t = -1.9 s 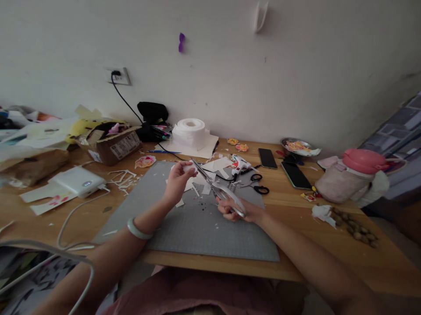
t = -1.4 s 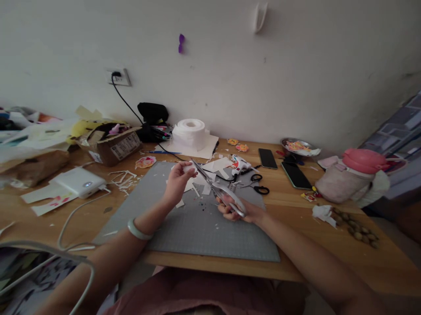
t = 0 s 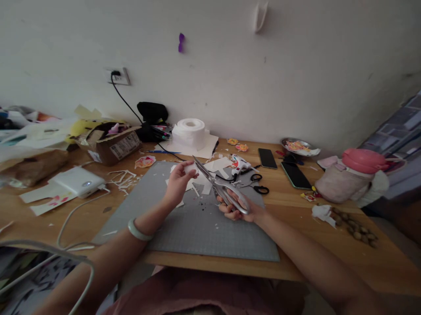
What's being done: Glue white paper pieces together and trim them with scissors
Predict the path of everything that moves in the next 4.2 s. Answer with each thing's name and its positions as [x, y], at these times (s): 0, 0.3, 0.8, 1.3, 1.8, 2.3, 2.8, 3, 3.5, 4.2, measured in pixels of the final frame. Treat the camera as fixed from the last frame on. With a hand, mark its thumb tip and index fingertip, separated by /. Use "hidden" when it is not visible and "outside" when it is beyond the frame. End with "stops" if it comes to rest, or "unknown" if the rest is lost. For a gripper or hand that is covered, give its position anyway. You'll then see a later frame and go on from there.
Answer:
right hand: [226, 191]/[222, 202] [226, 192]/[222, 203] [227, 192]/[222, 204] [224, 196]/[222, 203] [220, 199]/[224, 204] [221, 199]/[224, 203] [220, 197]/[223, 202] [221, 197]/[222, 202] [224, 190]/[222, 202] [223, 197]/[222, 203]

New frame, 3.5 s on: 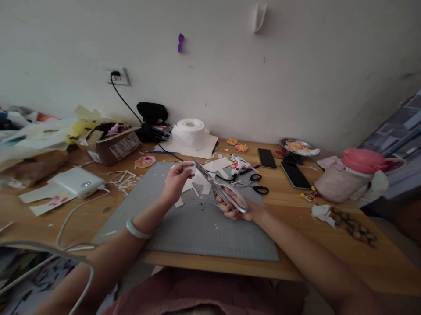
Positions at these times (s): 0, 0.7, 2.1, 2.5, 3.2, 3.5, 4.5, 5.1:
right hand: [224, 190]/[222, 202] [222, 197]/[222, 203] [221, 188]/[223, 199] [225, 189]/[222, 201] [222, 191]/[223, 200] [221, 194]/[223, 201] [228, 191]/[222, 202] [232, 191]/[214, 203]

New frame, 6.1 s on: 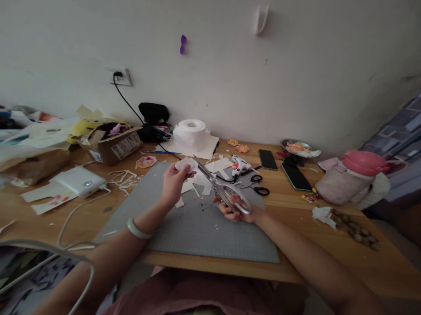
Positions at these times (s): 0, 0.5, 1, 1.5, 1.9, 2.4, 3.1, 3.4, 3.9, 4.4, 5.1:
right hand: [231, 198]/[214, 204] [228, 202]/[215, 205] [226, 202]/[213, 204] [224, 201]/[216, 205] [223, 198]/[216, 204] [230, 191]/[217, 203] [227, 197]/[217, 205] [224, 202]/[218, 205] [222, 201]/[217, 205] [224, 194]/[218, 203] [227, 193]/[218, 205]

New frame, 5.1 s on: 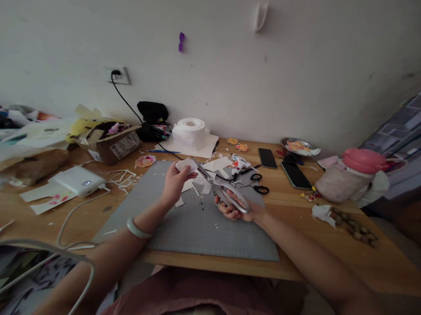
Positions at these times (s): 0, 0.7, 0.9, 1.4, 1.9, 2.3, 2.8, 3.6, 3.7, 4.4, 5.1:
right hand: [227, 192]/[218, 204] [222, 197]/[220, 203] [220, 198]/[220, 203] [223, 191]/[221, 201] [224, 190]/[222, 203] [222, 189]/[221, 203] [225, 191]/[222, 204] [221, 197]/[222, 204] [221, 196]/[222, 203] [227, 191]/[223, 203] [221, 194]/[222, 205]

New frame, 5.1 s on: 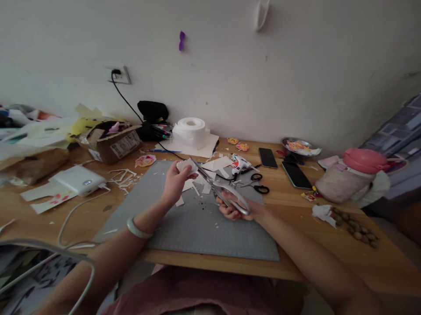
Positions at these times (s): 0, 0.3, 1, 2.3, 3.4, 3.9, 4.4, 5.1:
right hand: [221, 194]/[222, 204] [222, 194]/[223, 204] [222, 192]/[223, 204] [224, 193]/[223, 205] [226, 198]/[224, 205] [225, 193]/[223, 205] [215, 203]/[221, 209] [226, 195]/[211, 209]

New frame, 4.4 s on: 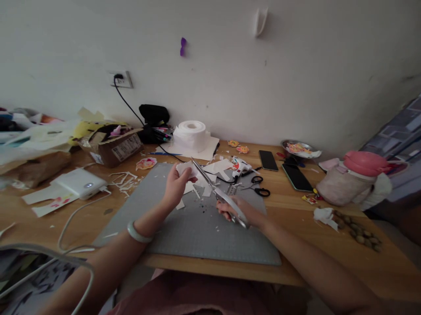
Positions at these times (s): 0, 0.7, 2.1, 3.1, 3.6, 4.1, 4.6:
left hand: [192, 168]/[186, 169] [193, 169]/[188, 169] [195, 170]/[189, 169] [193, 171]/[188, 171] [197, 172]/[192, 172] [197, 173]/[192, 171] [197, 173]/[192, 175]
right hand: [216, 206]/[221, 212] [226, 198]/[212, 212] [221, 198]/[213, 210] [223, 203]/[213, 211] stops

